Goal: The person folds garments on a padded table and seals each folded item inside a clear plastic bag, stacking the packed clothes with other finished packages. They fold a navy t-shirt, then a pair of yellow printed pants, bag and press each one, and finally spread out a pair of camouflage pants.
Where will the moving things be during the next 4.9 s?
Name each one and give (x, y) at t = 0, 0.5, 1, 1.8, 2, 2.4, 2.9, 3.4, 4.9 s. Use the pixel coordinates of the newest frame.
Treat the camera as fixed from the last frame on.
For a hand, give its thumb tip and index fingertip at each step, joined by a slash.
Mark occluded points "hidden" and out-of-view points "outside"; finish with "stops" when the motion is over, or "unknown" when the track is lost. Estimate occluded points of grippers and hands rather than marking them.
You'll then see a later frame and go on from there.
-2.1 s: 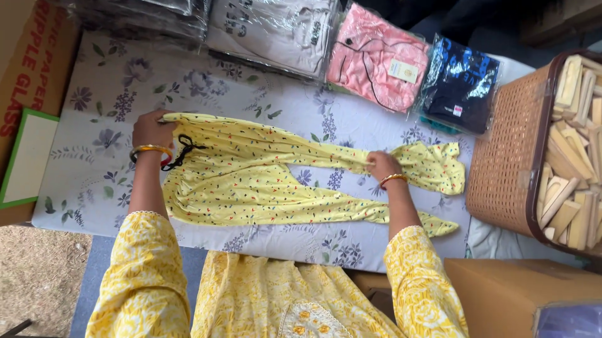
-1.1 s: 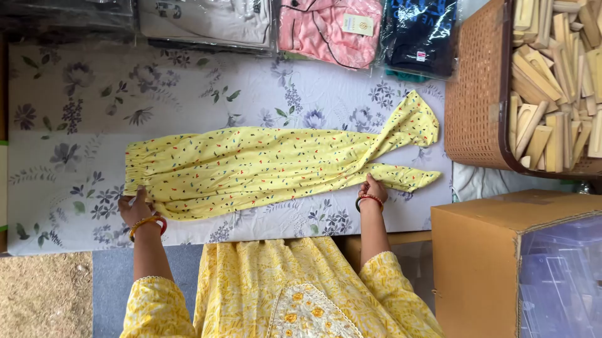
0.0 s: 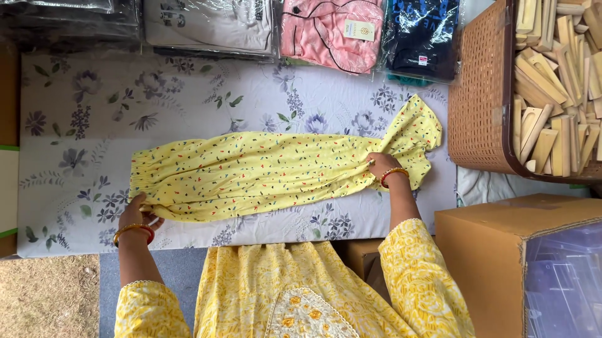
yellow printed pants: (271, 171) (272, 165) (277, 170) (277, 163) (272, 164) (267, 178) (240, 126) (244, 163) (201, 162)
left hand: (142, 193)/(147, 200) (120, 175)/(121, 176) (128, 182)/(130, 185) (124, 177)/(128, 178) (115, 168)/(115, 168) (78, 133)/(73, 133) (51, 141)/(24, 139) (73, 193)/(44, 196) (223, 166)/(232, 163)
right hand: (372, 166)/(369, 160) (383, 189)/(381, 187) (376, 190)/(378, 185) (376, 183)/(377, 185) (398, 174)/(408, 176) (459, 158)/(470, 159) (404, 155)/(409, 156) (366, 180)/(386, 173) (356, 154)/(365, 142)

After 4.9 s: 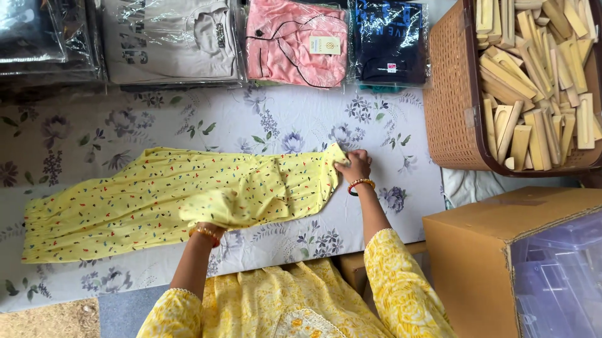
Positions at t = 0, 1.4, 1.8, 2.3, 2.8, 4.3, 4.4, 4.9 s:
yellow printed pants: (188, 192) (206, 192) (209, 193) (205, 195) (228, 191) (235, 192) (240, 192) (232, 194)
left hand: (211, 193)/(221, 188) (279, 224)/(277, 209) (257, 214)/(257, 214) (248, 209)/(248, 210) (224, 173)/(222, 171) (182, 167)/(187, 154) (167, 166)/(173, 154) (141, 162)/(133, 153)
right hand: (341, 164)/(349, 152) (369, 178)/(369, 176) (387, 155)/(383, 155) (367, 171)/(374, 173) (392, 146)/(396, 147) (368, 195)/(375, 189) (371, 197)/(378, 184) (371, 195)/(383, 185)

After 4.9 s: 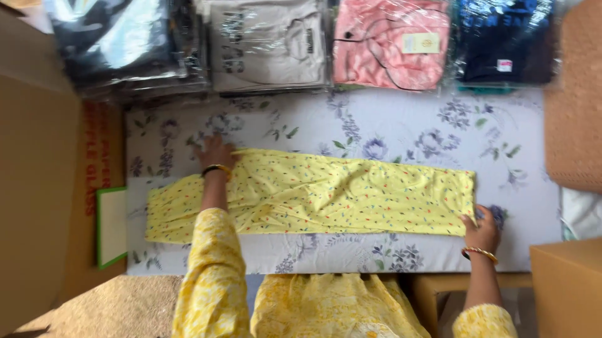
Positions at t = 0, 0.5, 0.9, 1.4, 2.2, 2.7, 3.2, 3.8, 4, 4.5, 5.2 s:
yellow printed pants: (309, 194) (299, 190) (296, 192) (287, 189) (313, 184) (303, 211) (292, 144) (306, 218) (307, 182) (304, 168) (319, 181)
left hand: (234, 156)/(229, 147) (241, 196)/(233, 186) (219, 223)/(201, 226) (216, 221)/(197, 226) (192, 220)/(181, 231) (125, 219)/(127, 215) (97, 155)/(91, 143) (114, 185)/(100, 176) (151, 149)/(136, 152) (202, 174)/(188, 176) (179, 172)/(179, 162)
right hand: (462, 218)/(479, 208) (476, 214)/(486, 215) (474, 184)/(480, 181) (460, 214)/(477, 211) (476, 205)/(496, 199) (561, 205)/(587, 197) (586, 145)/outside (568, 178)/(578, 177) (512, 160)/(529, 155) (470, 179)/(496, 182) (555, 171)/(545, 171)

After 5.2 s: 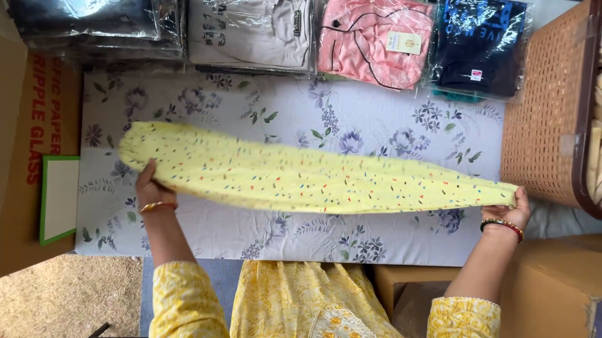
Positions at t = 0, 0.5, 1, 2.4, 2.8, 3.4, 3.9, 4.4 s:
yellow printed pants: (306, 180) (298, 111) (291, 164) (304, 166) (263, 170) (284, 171) (330, 173) (326, 171)
left hand: (154, 159)/(154, 149) (123, 101)/(111, 91) (173, 179)/(151, 178) (279, 165)/(271, 144) (292, 175)/(291, 159) (215, 170)/(217, 165) (183, 150)/(184, 146) (210, 131)/(208, 123)
right hand: (521, 187)/(513, 186) (538, 129)/(531, 133) (455, 192)/(460, 193) (452, 172)/(468, 171) (345, 175)/(348, 164) (391, 177)/(398, 175) (414, 176)/(426, 165) (354, 189)/(362, 174)

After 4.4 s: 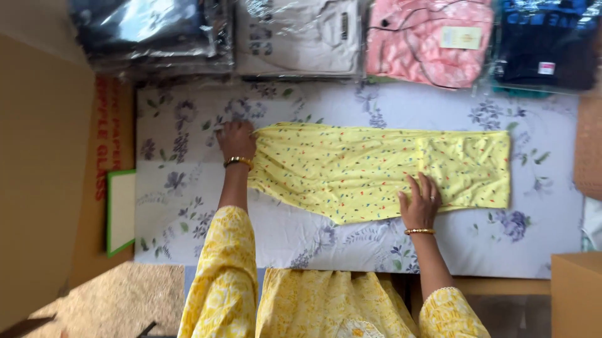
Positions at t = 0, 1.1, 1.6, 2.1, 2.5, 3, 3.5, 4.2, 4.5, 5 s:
yellow printed pants: (372, 174) (369, 178) (368, 181) (364, 181) (355, 175) (349, 171) (350, 177) (356, 172) (323, 177) (323, 178)
left hand: (255, 136)/(253, 128) (369, 166)/(377, 151) (416, 181)/(412, 172) (419, 180)/(403, 160) (375, 180)/(366, 157) (370, 188)/(366, 155) (387, 184)/(396, 167) (374, 185)/(371, 163) (294, 174)/(313, 158) (299, 183)/(294, 164)
right hand: (400, 193)/(410, 177) (396, 188)/(412, 176) (401, 200)/(421, 185) (453, 217)/(468, 207) (449, 200)/(453, 191) (449, 215)/(471, 196) (388, 192)/(396, 170) (445, 187)/(460, 176) (341, 189)/(353, 169) (339, 203)/(344, 183)

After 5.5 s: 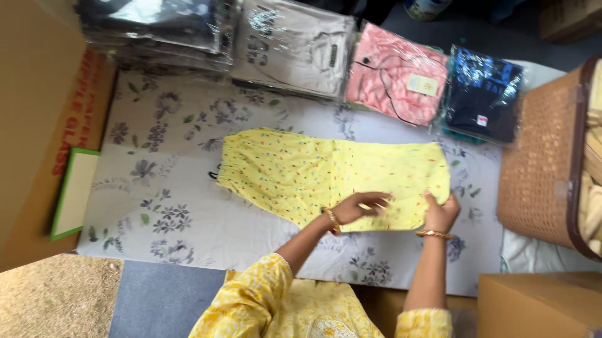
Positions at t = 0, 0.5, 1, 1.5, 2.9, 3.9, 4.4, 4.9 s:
yellow printed pants: (334, 180) (316, 175) (316, 174) (314, 176) (293, 163) (288, 169) (327, 163) (315, 172)
left hand: (375, 211)/(385, 193) (339, 181)/(328, 155) (330, 183)/(338, 155) (299, 174)/(307, 146) (252, 152)/(272, 144) (260, 148)/(252, 144) (342, 208)/(349, 192) (264, 176)/(265, 165)
right hand: (422, 192)/(429, 185) (385, 205)/(388, 199) (389, 185)/(406, 165) (359, 191)/(373, 170) (280, 189)/(294, 153) (336, 202)/(351, 182) (377, 208)/(389, 194) (309, 205)/(307, 195)

